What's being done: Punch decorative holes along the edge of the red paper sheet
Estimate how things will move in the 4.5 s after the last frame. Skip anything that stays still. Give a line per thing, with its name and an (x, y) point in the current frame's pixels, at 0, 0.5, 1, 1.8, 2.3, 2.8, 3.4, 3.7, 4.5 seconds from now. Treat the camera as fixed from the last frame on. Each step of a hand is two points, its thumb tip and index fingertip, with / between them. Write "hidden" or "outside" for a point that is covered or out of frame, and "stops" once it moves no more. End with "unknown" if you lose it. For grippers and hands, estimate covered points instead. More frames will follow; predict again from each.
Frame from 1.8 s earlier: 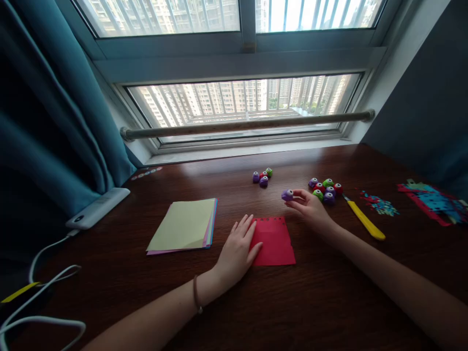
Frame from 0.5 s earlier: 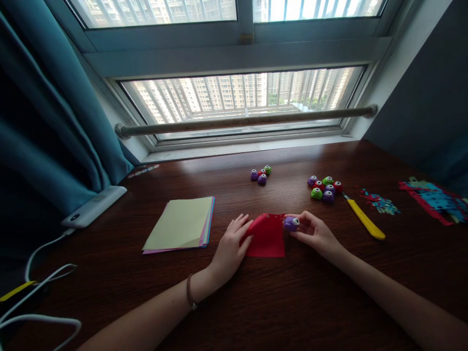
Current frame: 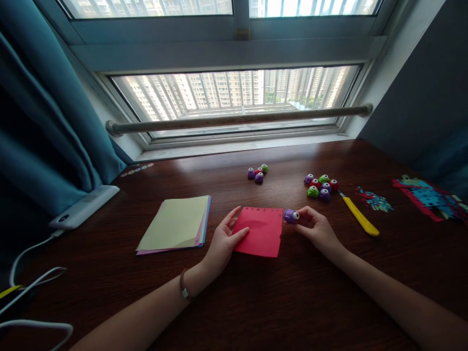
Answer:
purple craft punch: (291, 216) (287, 221) (284, 224) (286, 219) (286, 219) (284, 224) stops
left hand: (248, 227)/(240, 207) (248, 229)/(242, 210) (247, 231)/(241, 211) (249, 232)/(241, 211) (250, 231)/(243, 212) (247, 229)/(239, 210) (249, 232)/(241, 211) (250, 234)/(243, 212) (256, 243)/(252, 222)
right hand: (291, 226)/(295, 219) (288, 231)/(291, 223) (287, 233)/(285, 223) (288, 228)/(287, 219) (287, 227)/(289, 219) (286, 233)/(285, 223) stops

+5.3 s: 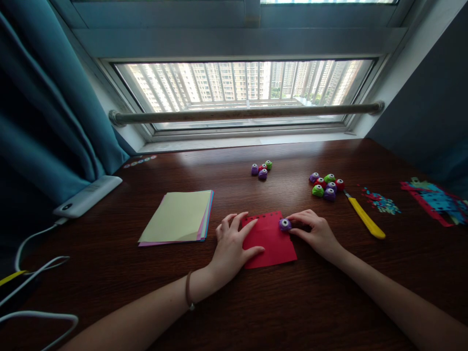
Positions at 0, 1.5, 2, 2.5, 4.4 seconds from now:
left hand: (260, 247)/(257, 221) (263, 251)/(258, 224) (263, 250)/(259, 224) (261, 246)/(257, 223) (290, 205)/(296, 187)

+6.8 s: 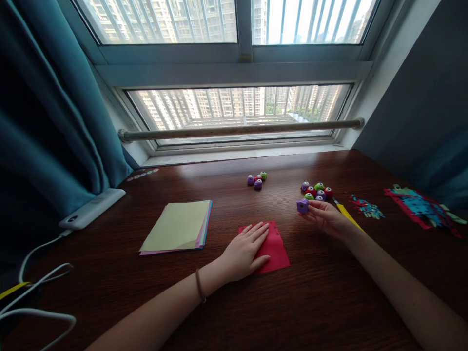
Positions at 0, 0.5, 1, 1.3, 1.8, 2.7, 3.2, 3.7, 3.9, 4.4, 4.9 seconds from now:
purple craft punch: (303, 207) (318, 207) stops
right hand: (309, 207)/(302, 203) (320, 209)/(318, 202) (309, 208)/(307, 201) (285, 235)/(275, 229) (284, 230)/(281, 229) (288, 222)/(288, 224) (347, 183)/(349, 180) (378, 180)/(379, 182) (378, 179)/(382, 181) (373, 180)/(378, 180) (284, 194)/(284, 194)

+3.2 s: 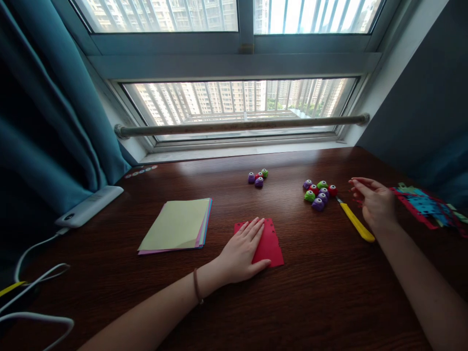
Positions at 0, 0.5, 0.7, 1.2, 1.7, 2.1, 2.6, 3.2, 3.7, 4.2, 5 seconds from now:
purple craft punch: (252, 178) (252, 178) (252, 178) (252, 178) (250, 177) (249, 176) (241, 179) (287, 219) (282, 227) stops
right hand: (353, 182)/(355, 179) (384, 178)/(385, 181) (384, 178)/(388, 180) (379, 178)/(384, 179) (287, 193)/(286, 192) (248, 182)/(248, 173) (240, 185)/(239, 174) (285, 230)/(285, 214) (281, 237)/(280, 224) stops

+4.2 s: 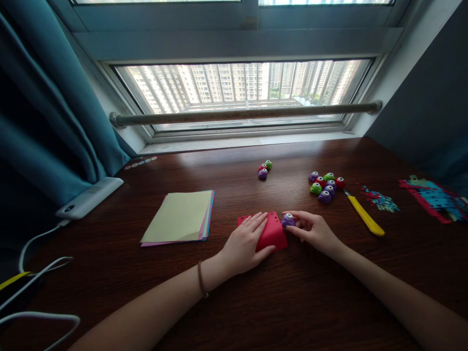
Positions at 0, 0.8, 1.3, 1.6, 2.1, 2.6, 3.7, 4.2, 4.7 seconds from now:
purple craft punch: (288, 220) (286, 219) (286, 219) (287, 219) (286, 220) (287, 221) (281, 228) stops
right hand: (288, 228)/(284, 215) (287, 227)/(286, 217) (288, 225)/(286, 216) (288, 226)/(287, 217) (287, 226)/(286, 216) (288, 228)/(286, 217) (287, 233)/(282, 225) stops

